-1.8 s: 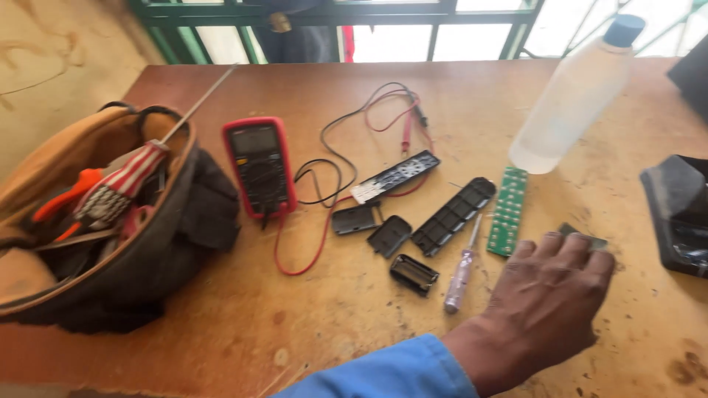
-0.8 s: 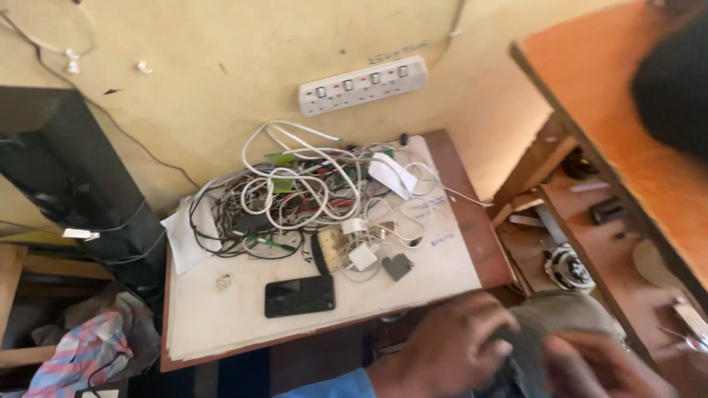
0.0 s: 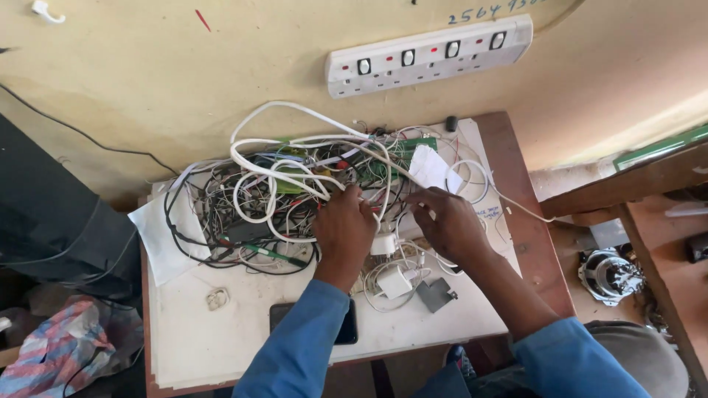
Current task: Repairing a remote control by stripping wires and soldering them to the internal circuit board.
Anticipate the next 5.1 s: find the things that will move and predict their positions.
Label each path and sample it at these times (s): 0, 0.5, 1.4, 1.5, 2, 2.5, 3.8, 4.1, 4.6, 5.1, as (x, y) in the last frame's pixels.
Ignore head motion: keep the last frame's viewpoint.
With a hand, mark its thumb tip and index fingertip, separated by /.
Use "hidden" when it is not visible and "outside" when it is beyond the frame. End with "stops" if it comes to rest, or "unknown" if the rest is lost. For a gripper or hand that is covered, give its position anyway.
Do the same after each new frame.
thick white cable: (299, 166) (302, 169) (284, 173) (284, 175) (295, 181) (295, 181) (295, 181) (286, 196) (276, 194) (272, 193)
left hand: (366, 204)/(361, 200) (365, 188)/(365, 194) (311, 192)/(309, 198) (313, 196)/(309, 194) (340, 241)/(340, 247) (346, 228)/(341, 232) (345, 246)/(345, 259) (317, 231)/(320, 233) (305, 205)/(305, 203) (288, 185)/(292, 189)
right hand: (417, 207)/(408, 202) (416, 203)/(407, 196) (384, 210)/(379, 205) (383, 212)/(378, 206) (387, 190)/(386, 193) (391, 213)/(394, 219) (406, 230)/(406, 232) (373, 246)/(371, 251) (336, 245)/(339, 233) (342, 245)/(346, 237)

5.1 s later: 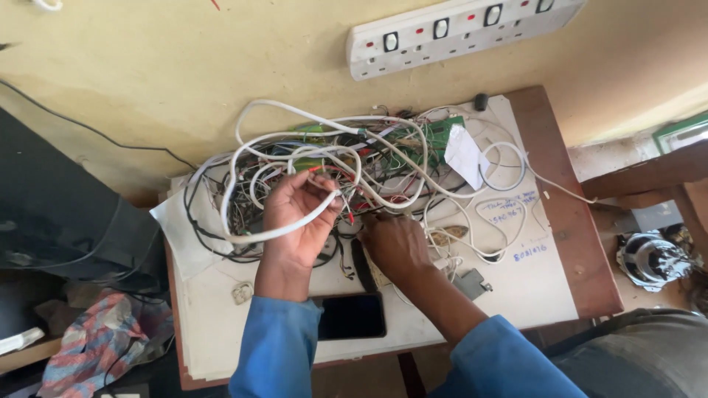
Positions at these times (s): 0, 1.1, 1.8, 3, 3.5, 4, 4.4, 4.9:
small black connector with thin red and black wires: hidden hidden hidden hidden hidden (381, 112) (443, 151) hidden
left hand: (308, 172)/(313, 177) (309, 176)/(314, 174) (344, 263)/(357, 269) unknown
right hand: (366, 233)/(369, 224) (409, 255)/(413, 288) (448, 268)/(452, 295) outside (458, 213)/(465, 212) (464, 213)/(460, 212) (500, 207)/(493, 192) unknown

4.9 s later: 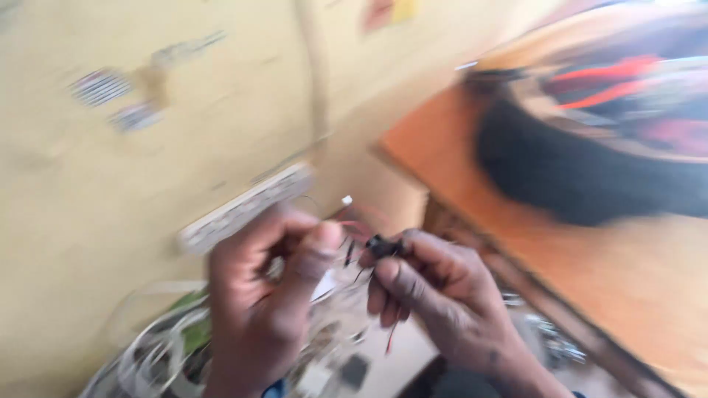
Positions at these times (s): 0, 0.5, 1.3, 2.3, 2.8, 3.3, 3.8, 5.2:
red-handled scissors: (667, 133) (667, 133) (667, 133) outside outside outside outside outside
small black connector with thin red and black wires: (374, 245) outside hidden outside outside outside outside outside
left hand: (331, 232)/(337, 261) outside outside outside outside outside outside outside
right hand: (387, 269)/(367, 271) outside outside outside outside outside outside outside

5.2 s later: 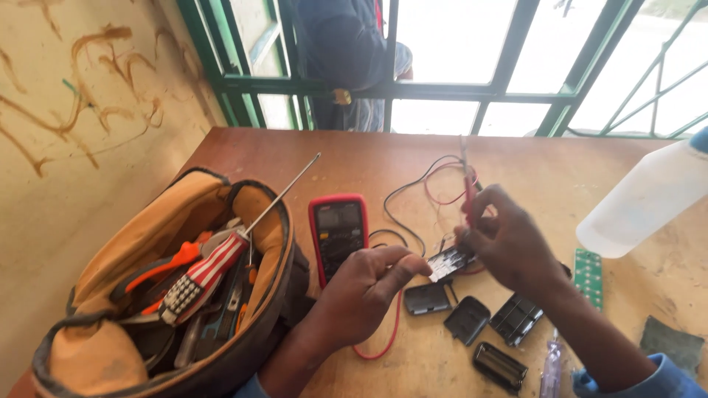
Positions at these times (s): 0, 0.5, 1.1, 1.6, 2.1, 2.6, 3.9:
red-handled scissors: (468, 197) (486, 174) (473, 275) (450, 296) (440, 288) (447, 285) (618, 200)
small black connector with thin red and black wires: (448, 243) (406, 234) (416, 201) (412, 198) (415, 242) stops
short thin black wire: hidden hidden hidden hidden (391, 275) (392, 279) (428, 270)
left hand: (420, 261)/(431, 280) (391, 237)/(408, 256) (389, 262)/(375, 291) (384, 263)/(374, 289) (387, 267)/(376, 293) (388, 268)/(380, 292) (419, 271)/(433, 276)
right hand: (457, 229)/(472, 224) (499, 202)/(497, 177) (504, 297)/(447, 295) (479, 306)/(432, 314) (468, 301)/(427, 308) (462, 301)/(439, 306) (614, 222)/(618, 202)

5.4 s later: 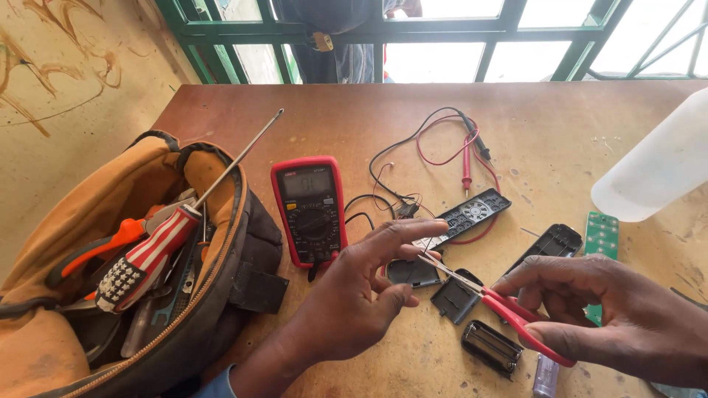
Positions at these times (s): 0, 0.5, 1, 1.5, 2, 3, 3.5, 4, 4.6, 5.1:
red-handled scissors: (500, 306) (498, 309) (499, 310) (503, 309) (547, 290) (595, 248) (604, 244) (668, 204) (600, 259) (519, 315)
short thin black wire: (420, 256) (421, 266) (424, 268) (431, 277) (411, 284) (426, 277) (432, 272) (425, 277) (419, 271) (425, 282)
left hand: (398, 289)/(444, 227) (410, 301)/(451, 231) (410, 300)/(455, 239) (426, 299)/(457, 260) (416, 284)/(437, 245) (423, 283)/(430, 269) (423, 287)/(438, 271) (417, 286)/(433, 289) (428, 296)/(442, 248) (434, 307)/(453, 246)
right hand: (519, 327)/(486, 310) (515, 330)/(483, 313) (517, 329)/(488, 319) (522, 332)/(491, 315) (573, 318)/(537, 304) (630, 274)/(586, 246) (638, 270)/(592, 235) (700, 239)/(648, 199) (629, 288)/(585, 254) (537, 331)/(510, 327)

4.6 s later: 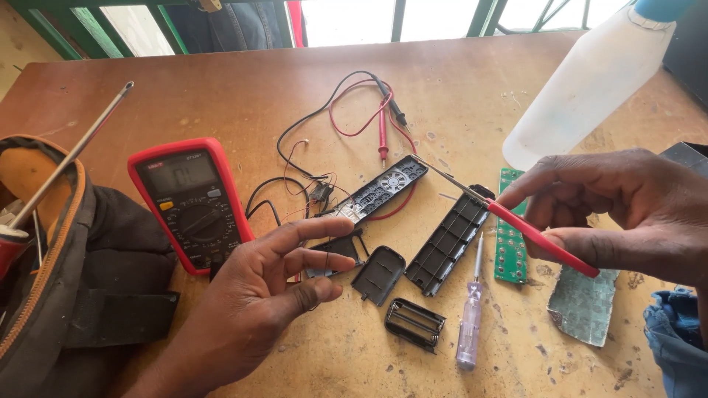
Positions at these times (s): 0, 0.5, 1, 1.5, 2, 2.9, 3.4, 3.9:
red-handled scissors: (509, 218) (438, 287) (414, 299) (413, 295) (400, 295) (326, 332) (310, 339) (330, 332)
short thin black wire: (329, 260) (331, 273) (332, 280) (332, 278) (317, 279) (300, 237) (315, 247) (372, 269)
left hand: (340, 286)/(354, 229) (342, 300)/(360, 227) (338, 308)/(364, 230) (336, 307)/(366, 231) (322, 304)/(353, 221) (306, 249)/(319, 225) (307, 244)/(318, 233) (357, 263)/(354, 267)
right hand: (535, 243)/(497, 214) (454, 302)/(433, 299) (436, 317)/(419, 311) (434, 315)/(414, 307) (419, 315)/(395, 310) (335, 343)/(358, 343) (338, 372)/(323, 346) (451, 305)/(438, 244)

